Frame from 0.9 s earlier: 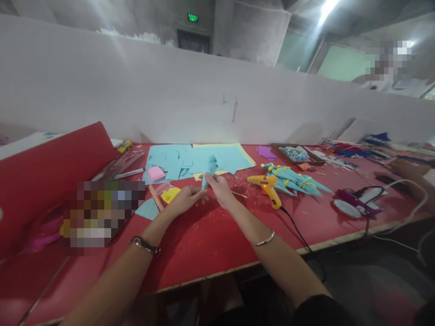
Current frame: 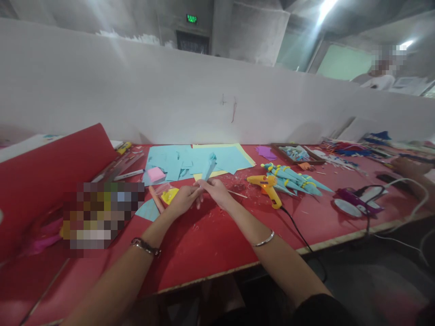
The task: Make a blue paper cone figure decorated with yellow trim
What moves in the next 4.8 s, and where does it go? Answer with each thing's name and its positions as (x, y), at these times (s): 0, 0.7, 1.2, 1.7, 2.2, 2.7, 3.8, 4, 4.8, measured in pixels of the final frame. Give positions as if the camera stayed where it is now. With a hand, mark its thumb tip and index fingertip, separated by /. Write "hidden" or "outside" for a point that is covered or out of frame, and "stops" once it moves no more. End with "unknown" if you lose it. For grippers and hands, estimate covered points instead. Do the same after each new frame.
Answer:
blue paper cone: (209, 169) (209, 166) (197, 171) (183, 179) (188, 180) (189, 182) (193, 184) (193, 186) (192, 183)
left hand: (206, 188)/(201, 202) (206, 188)/(202, 204) (200, 185)/(199, 176) (190, 177)/(195, 187) (184, 171)/(192, 194) (183, 171)/(191, 192) (191, 176)/(195, 199) (191, 177)/(194, 198) (193, 179)/(190, 195)
right hand: (198, 180)/(195, 185) (198, 179)/(194, 185) (195, 189)/(193, 194) (189, 198)/(191, 193) (200, 182)/(191, 170) (200, 182)/(190, 174) (200, 181)/(199, 181) (197, 184)/(198, 187) (196, 185)/(195, 186)

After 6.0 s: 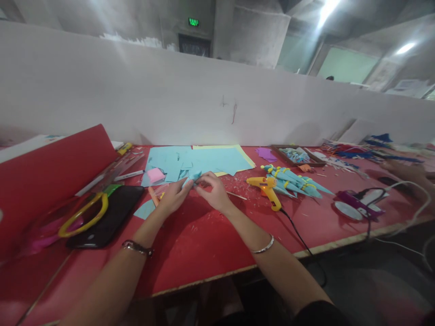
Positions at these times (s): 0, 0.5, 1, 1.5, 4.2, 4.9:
blue paper cone: (192, 180) (191, 179) (191, 177) (192, 179) (183, 176) (214, 177)
right hand: (195, 186)/(194, 186) (204, 176)/(203, 177) (202, 179)/(205, 179) (199, 181)/(204, 182) (199, 180)/(199, 177) (214, 171)/(213, 171)

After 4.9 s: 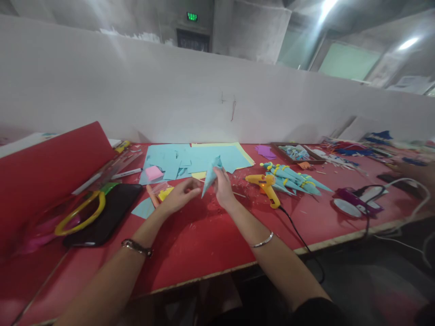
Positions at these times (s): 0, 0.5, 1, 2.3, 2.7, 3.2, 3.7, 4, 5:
blue paper cone: (211, 175) (197, 181) (198, 192) stops
plastic bag of yellow clay: (165, 193) (165, 193) (178, 189) (182, 178) (184, 179) (185, 187) (190, 186) (186, 188) (180, 195)
left hand: (199, 186)/(201, 189) (172, 184)/(164, 179) (184, 189)/(186, 180) (186, 181)/(184, 167) (190, 184)/(188, 168) (196, 191)/(194, 175) (197, 189)/(195, 174) (194, 184)/(194, 176) (185, 175)/(192, 184)
right hand: (212, 168)/(211, 169) (198, 188)/(198, 174) (202, 184)/(202, 172) (201, 178)/(193, 178) (197, 182)/(188, 179) (191, 186)/(189, 185) (199, 183)/(199, 180) (197, 184)/(190, 183) (184, 199)/(185, 200)

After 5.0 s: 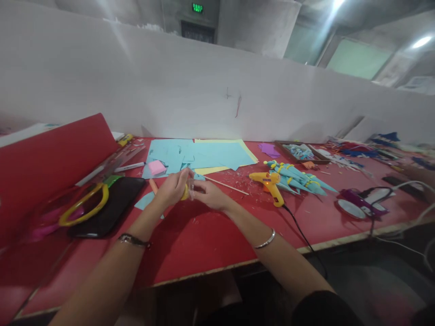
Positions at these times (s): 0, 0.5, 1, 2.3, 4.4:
plastic bag of yellow clay: (186, 189) (184, 192) (173, 181) (174, 184) (162, 190)
left hand: (188, 170)/(195, 180) (186, 170)/(185, 183) (168, 163)/(171, 175) (177, 174)/(173, 171) (192, 166)/(199, 177)
right hand: (188, 194)/(188, 195) (188, 198)/(190, 200) (203, 171)/(201, 176) (199, 175)/(197, 169) (193, 180)/(190, 174)

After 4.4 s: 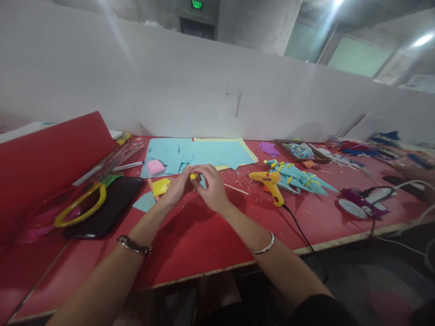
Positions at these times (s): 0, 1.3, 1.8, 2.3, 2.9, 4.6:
small yellow clay ball: (194, 177) hidden hidden hidden (183, 226) hidden
right hand: (192, 180)/(189, 173) (145, 210)/(148, 158) (152, 247)/(162, 177) (155, 224)/(169, 160) (141, 257)/(164, 178) (120, 312)/(135, 206)

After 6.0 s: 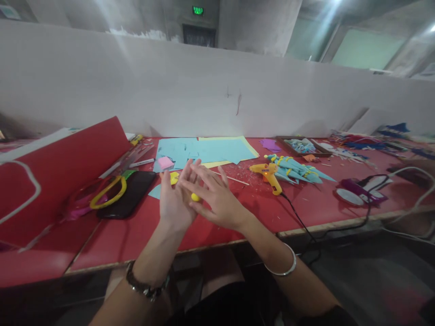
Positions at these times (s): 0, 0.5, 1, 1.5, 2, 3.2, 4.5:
blue paper cone: (210, 183) (210, 183) (202, 166) (201, 170) (200, 170) stops
small yellow clay ball: (195, 197) (218, 154) (224, 159) (215, 159) (212, 162) (205, 160) (205, 162)
left hand: (170, 167)/(193, 159) (211, 167)/(197, 156) (204, 173)/(196, 156) (204, 175)/(199, 172) (202, 177)/(198, 174) (201, 174)/(197, 173) (198, 176)/(196, 169)
right hand: (190, 204)/(181, 184) (216, 156)/(210, 153) (218, 159)/(214, 155) (218, 158)/(215, 155) (214, 161)/(211, 158) (205, 171)/(203, 153) (203, 172)/(202, 153)

